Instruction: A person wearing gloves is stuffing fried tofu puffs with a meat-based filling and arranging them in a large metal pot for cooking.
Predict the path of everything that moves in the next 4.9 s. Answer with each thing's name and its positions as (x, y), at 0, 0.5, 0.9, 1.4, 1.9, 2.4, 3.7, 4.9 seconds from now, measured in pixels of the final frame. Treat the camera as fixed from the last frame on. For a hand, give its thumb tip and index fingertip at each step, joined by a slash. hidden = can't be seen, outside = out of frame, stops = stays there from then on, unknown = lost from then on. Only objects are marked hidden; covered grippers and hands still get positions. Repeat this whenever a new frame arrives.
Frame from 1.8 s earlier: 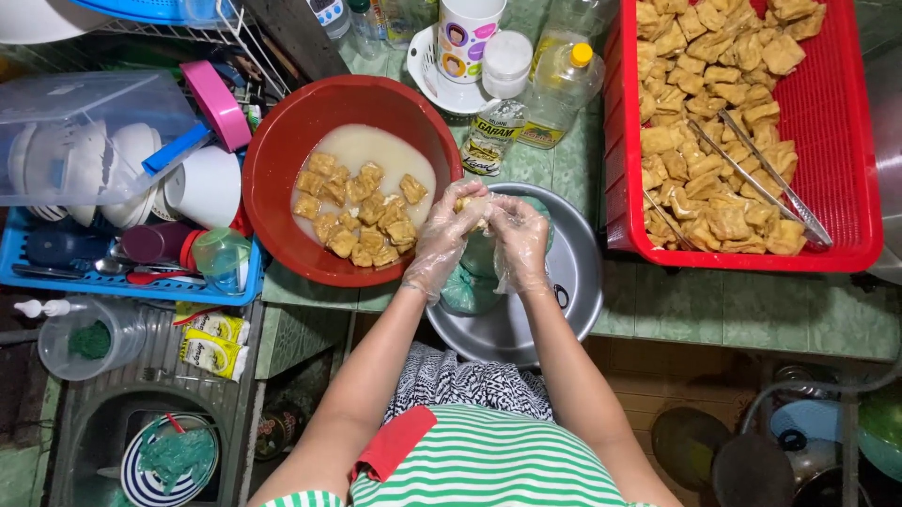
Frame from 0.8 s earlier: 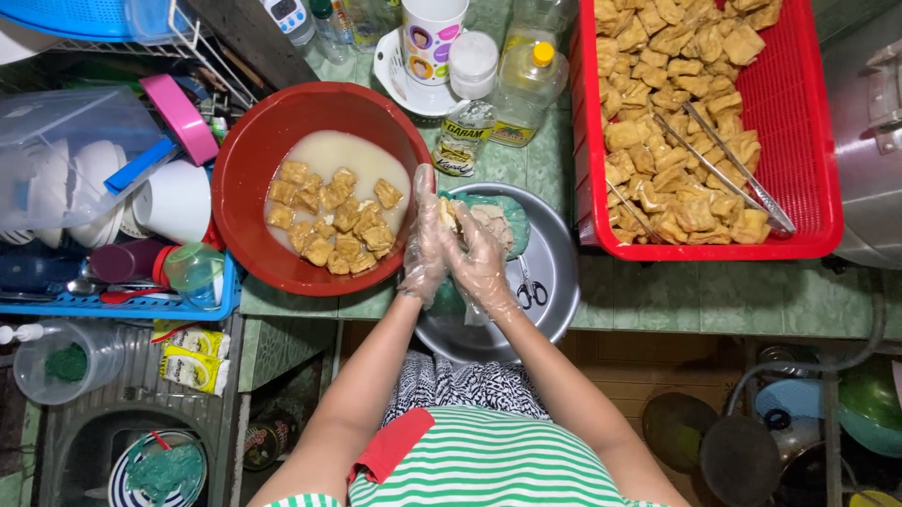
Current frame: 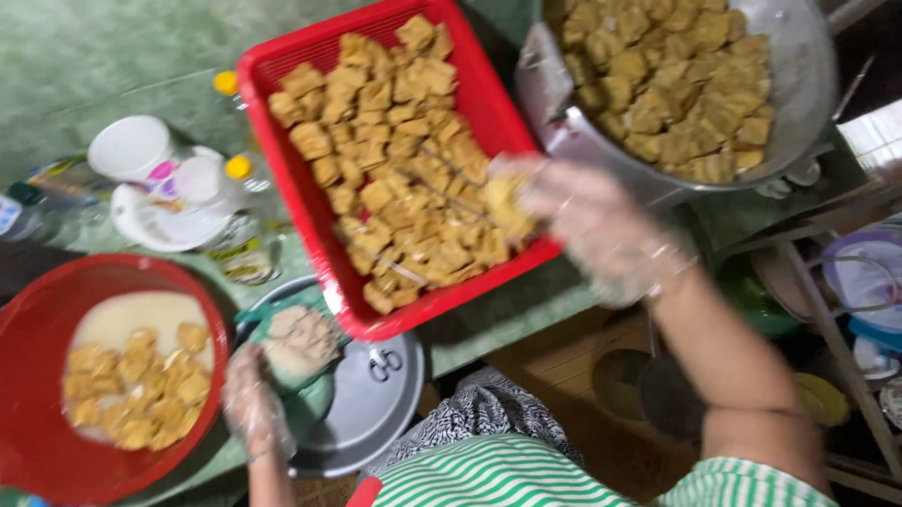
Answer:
fried tofu puff: (510, 200) (678, 38) (642, 35) hidden hidden hidden hidden hidden
fried tofu puff: hidden hidden hidden hidden hidden hidden (139, 340) (125, 363)
left hand: (252, 356)/(254, 343) (277, 367)/(251, 369) (286, 375)/(248, 384) (223, 392)/(212, 383) (144, 398)/(137, 388) (190, 342)/(199, 311) (141, 335)/(162, 329) (130, 366)/(121, 349)
right hand: (531, 205)/(498, 171) (683, 28)/(685, 21) (642, 24)/(639, 21) outside (414, 330)/(410, 344) (342, 333)/(343, 325) (334, 292)/(336, 286) (330, 301)/(331, 288)

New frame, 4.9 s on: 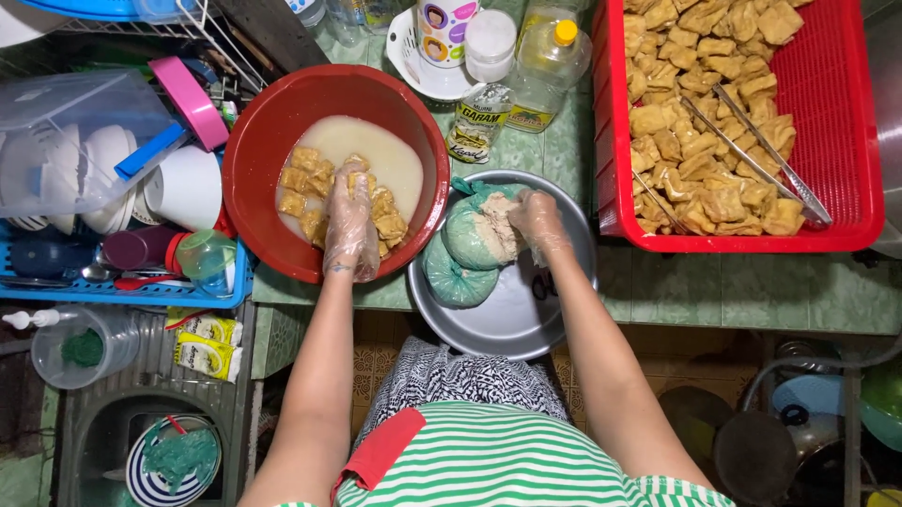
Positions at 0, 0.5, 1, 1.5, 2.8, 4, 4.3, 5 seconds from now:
fried tofu puff: (358, 180) (358, 186) (411, 196) (407, 203) (484, 204) outside outside outside
left hand: (361, 185)/(360, 166) (375, 184)/(355, 173) (393, 187)/(393, 164) (392, 186)/(398, 168) (479, 217)/(475, 175) (461, 217)/(466, 229) (478, 226)/(484, 230) (487, 237)/(497, 236)
right hand: (510, 212)/(512, 201) (546, 219)/(543, 208) (477, 200)/(475, 179) (434, 210)/(438, 201) (488, 205)/(494, 196) outside outside outside

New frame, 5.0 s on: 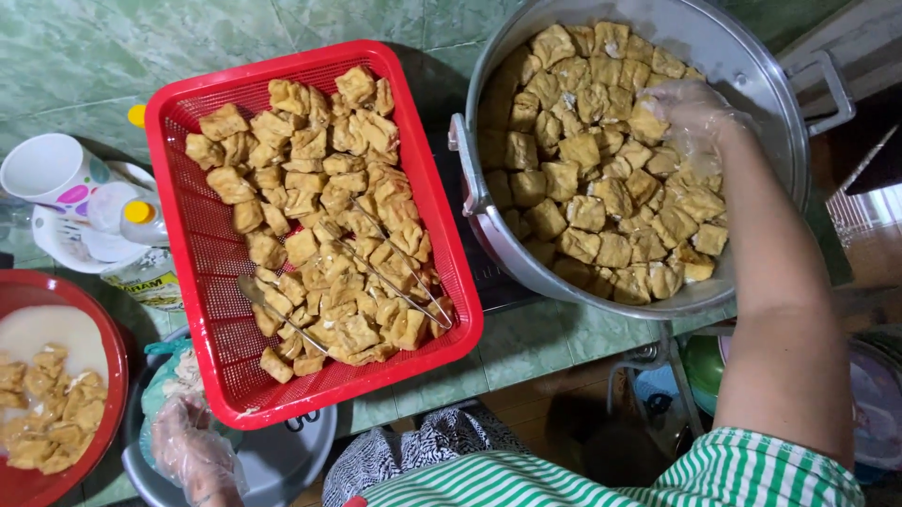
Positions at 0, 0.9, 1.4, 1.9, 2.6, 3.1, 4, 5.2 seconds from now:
fried tofu puff: (648, 120) (651, 117) (696, 114) hidden hidden hidden hidden hidden
fried tofu puff: hidden hidden hidden hidden hidden hidden (30, 379) outside
left hand: (183, 406)/(190, 402) (160, 435)/(155, 439) (139, 438)/(140, 443) (64, 428)/(67, 426) (85, 352)/(81, 306) (77, 326)/(105, 328) (36, 377)/(33, 360) (2, 404)/outside
right hand: (653, 110)/(640, 92) (662, 114)/(646, 100) (715, 44)/(713, 49) (296, 428)/(302, 431) (284, 391)/(295, 388) (250, 376)/(267, 338) (249, 361)/(265, 344) (259, 366)/(276, 357)

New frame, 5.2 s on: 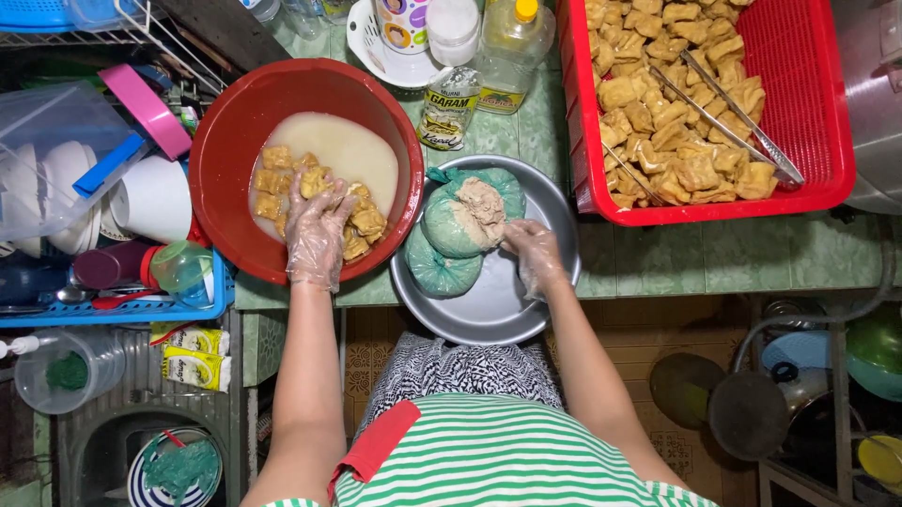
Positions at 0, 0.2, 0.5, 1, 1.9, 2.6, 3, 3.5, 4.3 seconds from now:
fried tofu puff: (316, 182) (322, 183) (317, 178) (325, 183) (369, 196) (367, 196) (441, 188) (465, 182) (438, 185)
left hand: (331, 192)/(304, 169) (332, 187)/(312, 168) (339, 185)/(309, 158) (298, 172)/(323, 161) (368, 189)/(368, 178) (362, 191)/(364, 189) (444, 181)/(449, 172) (472, 189)/(463, 157) (436, 180)/(432, 160)
right hand: (502, 226)/(509, 224) (489, 236)/(503, 224) (507, 244)/(509, 234) (535, 235)/(524, 227) (494, 245)/(504, 230) (507, 198)/(504, 181) (475, 203)/(476, 176) (492, 209)/(486, 192) (526, 196)/(524, 192)

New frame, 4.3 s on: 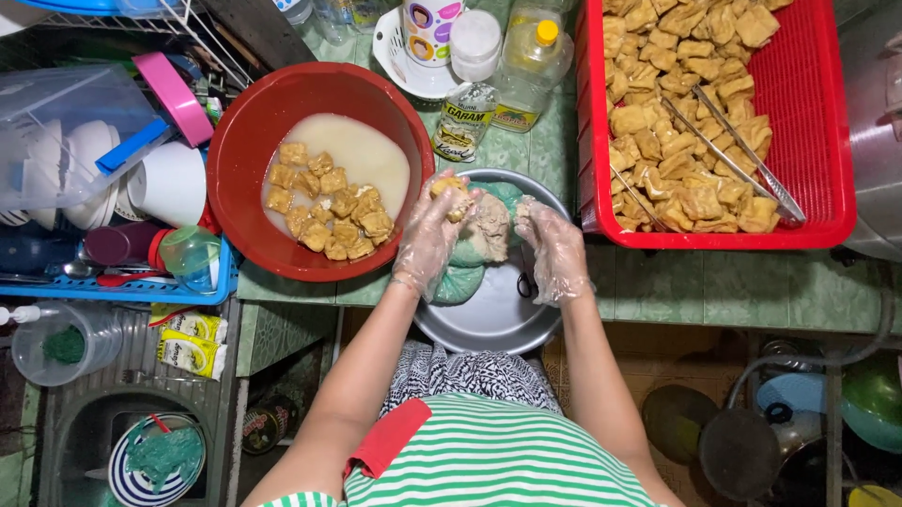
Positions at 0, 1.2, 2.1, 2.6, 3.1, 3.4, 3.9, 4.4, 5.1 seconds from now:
fried tofu puff: (451, 194) (513, 202) (497, 214) (504, 212) (494, 229) (487, 256) outside outside outside
left hand: (449, 189)/(447, 170) (508, 226)/(516, 197) (491, 194)/(511, 190) (491, 198)/(503, 178) (500, 237)/(493, 202) (474, 245)/(476, 225) (463, 216)/(454, 215) (465, 226)/(450, 223) (469, 236)/(455, 233)
right hand: (535, 213)/(533, 209) (521, 222)/(533, 205) (508, 226)/(514, 221) (497, 223)/(498, 215) (493, 231)/(499, 212) (503, 251)/(494, 220) outside outside outside

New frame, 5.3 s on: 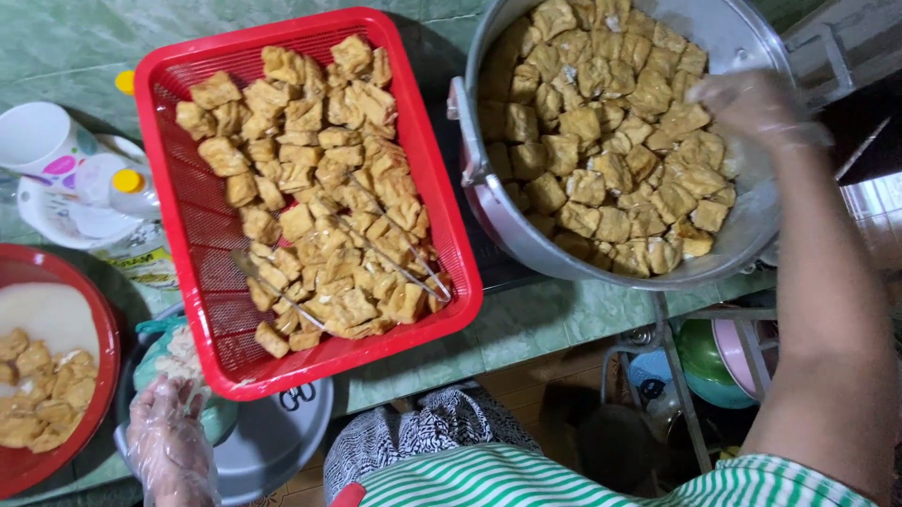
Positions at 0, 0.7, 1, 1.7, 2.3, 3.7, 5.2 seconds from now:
left hand: (165, 387)/(161, 381) (17, 451)/(16, 439) (14, 422)/(11, 416) (134, 362)/(133, 336) (132, 328)/(125, 317) (58, 324)/(85, 341) (28, 360)/(36, 349)
right hand: (705, 99)/(700, 99) (199, 456)/(166, 463) (229, 375)/(246, 369) (249, 349)/(250, 330) (253, 341)/(257, 323) (275, 330)/(276, 315) (242, 363)/(237, 336)

